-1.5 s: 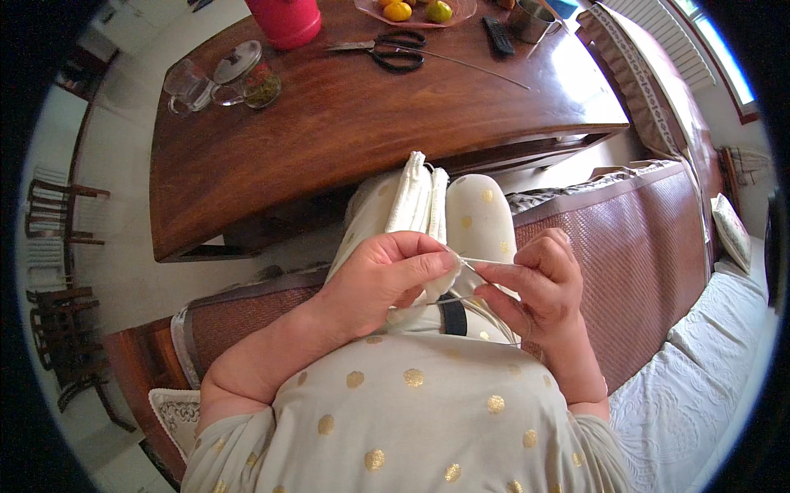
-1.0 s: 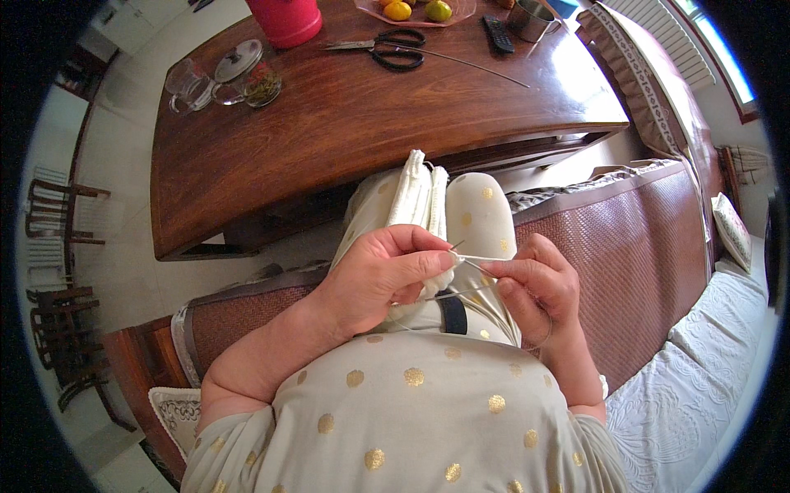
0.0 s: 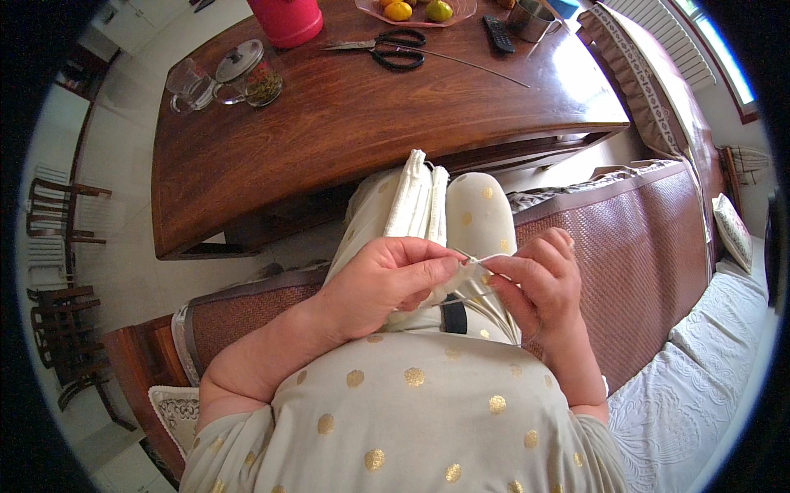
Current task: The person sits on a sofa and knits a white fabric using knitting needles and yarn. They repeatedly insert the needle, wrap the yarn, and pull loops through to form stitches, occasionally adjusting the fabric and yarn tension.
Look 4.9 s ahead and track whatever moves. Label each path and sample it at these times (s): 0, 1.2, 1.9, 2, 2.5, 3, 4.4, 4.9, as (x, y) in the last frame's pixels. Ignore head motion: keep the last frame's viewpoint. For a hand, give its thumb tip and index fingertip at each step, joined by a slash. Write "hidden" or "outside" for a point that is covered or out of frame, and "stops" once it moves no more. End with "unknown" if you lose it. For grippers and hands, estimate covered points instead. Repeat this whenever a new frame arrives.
white knitted fabric with needles: (425, 228) (424, 222) (427, 218) (428, 217) (429, 218) (429, 217) (428, 210) (424, 209)
left hand: (451, 268)/(463, 266) (461, 254)/(467, 270) (443, 246)/(449, 248) (443, 244)/(448, 245) (453, 253)/(458, 252) (446, 260)/(457, 253) (447, 247)/(454, 241) (449, 249)/(450, 236)
right hand: (489, 282)/(491, 263) (450, 320)/(455, 236) (495, 279)/(492, 266) (495, 281)/(494, 265) (485, 279)/(492, 254) (478, 290)/(477, 251) (479, 279)/(480, 241) (460, 273)/(474, 225)

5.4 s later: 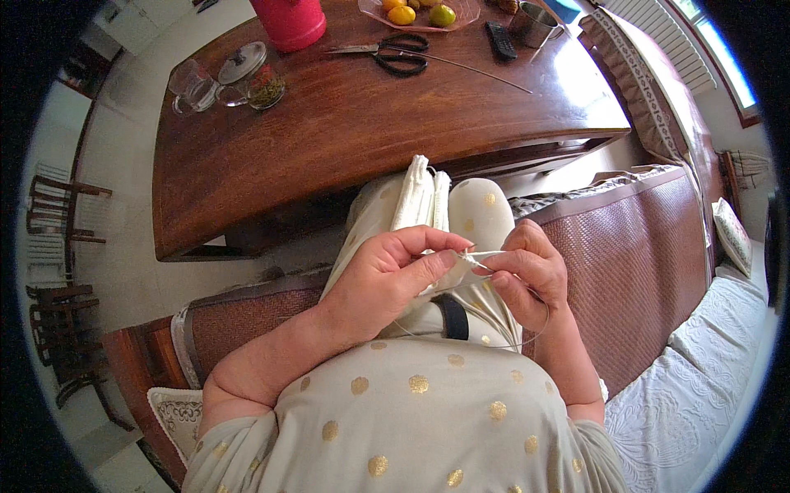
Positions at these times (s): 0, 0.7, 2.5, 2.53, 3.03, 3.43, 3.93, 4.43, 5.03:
left hand: (453, 256)/(467, 248) (459, 270)/(468, 260) (445, 249)/(452, 237) (445, 248)/(452, 237) (449, 254)/(461, 241) (457, 262)/(468, 254) (449, 250)/(459, 240) (460, 264)/(465, 254) (452, 251)/(461, 239)
right hand: (486, 278)/(481, 267) (490, 267)/(494, 255) (491, 265)/(483, 250) (493, 263)/(484, 250) (501, 260)/(485, 258) (487, 260)/(495, 240) (493, 277)/(483, 253) (451, 300)/(465, 232) (500, 271)/(482, 248)

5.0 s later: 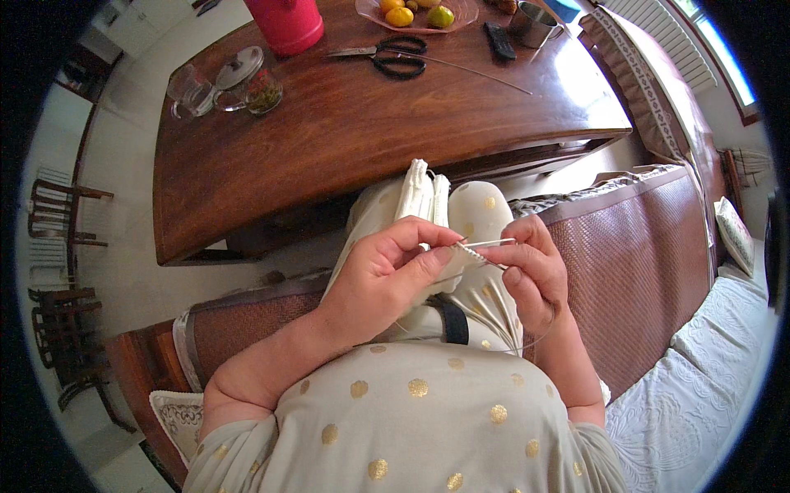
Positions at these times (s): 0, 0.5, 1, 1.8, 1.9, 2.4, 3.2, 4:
right hand: (499, 277)/(480, 254) (489, 280)/(493, 261) (486, 281)/(487, 258) (458, 279)/(478, 219) (473, 268)/(480, 234) (481, 278)/(476, 260) (488, 277)/(487, 255) (478, 277)/(485, 252)

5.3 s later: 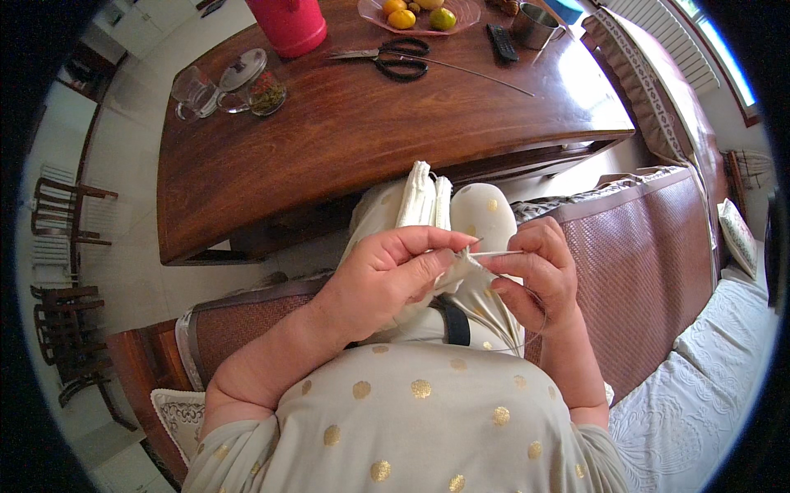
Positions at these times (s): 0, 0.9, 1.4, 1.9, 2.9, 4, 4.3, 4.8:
left hand: (451, 270)/(472, 251) (454, 259)/(465, 245) (450, 255)/(459, 248) (453, 261)/(456, 246) (463, 254)/(470, 249) (444, 254)/(456, 244) (447, 260)/(461, 251) (466, 262)/(473, 274)
right hand: (490, 284)/(487, 260) (498, 290)/(489, 260) (494, 290)/(488, 254) (460, 283)/(478, 229) (487, 271)/(491, 253) (502, 274)/(494, 253) (507, 273)/(494, 258) (454, 304)/(459, 226)

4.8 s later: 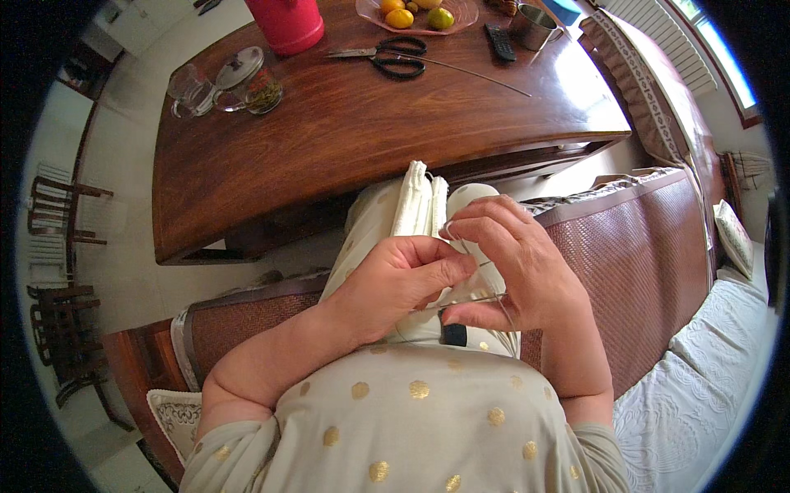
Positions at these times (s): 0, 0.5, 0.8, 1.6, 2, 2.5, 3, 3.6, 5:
left hand: (462, 262)/(468, 274) (440, 260)/(454, 258) (440, 253)/(447, 249) (446, 263)/(458, 256) (453, 257)/(461, 269) (443, 255)/(452, 261) (445, 251)/(449, 249) (445, 262)/(459, 251) (456, 265)/(464, 257)
right hand: (449, 304)/(454, 227) (496, 279)/(485, 263) (497, 282)/(483, 259) (505, 280)/(495, 262) (478, 287)/(488, 245) (483, 295)/(487, 262) (498, 286)/(486, 258) (499, 277)/(495, 256) (503, 283)/(497, 265)

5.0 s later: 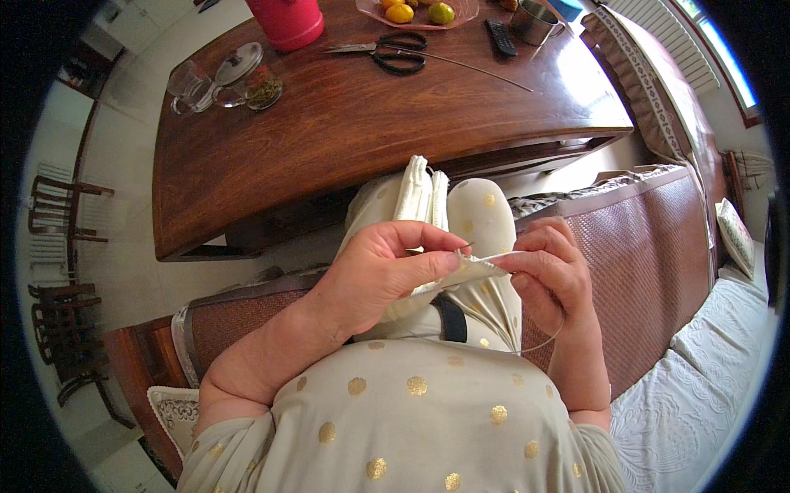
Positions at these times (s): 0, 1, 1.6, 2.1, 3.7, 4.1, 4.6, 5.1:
white knitted fabric with needles: (426, 216) (428, 212) (429, 217) (425, 215) (427, 209) (435, 234) (426, 209) (428, 207)
left hand: (458, 259)/(466, 252) (452, 246)/(457, 249) (472, 263)/(480, 254) (459, 256)/(468, 249) (463, 255)/(466, 243) (449, 230)/(451, 215) (464, 252)/(474, 246) (461, 243)/(468, 231)
right hand: (506, 279)/(500, 260) (504, 272)/(496, 254) (461, 307)/(475, 219) (489, 264)/(488, 243) (453, 291)/(471, 223) (483, 261)/(483, 235) (489, 262)/(491, 242) (500, 280)/(490, 250)

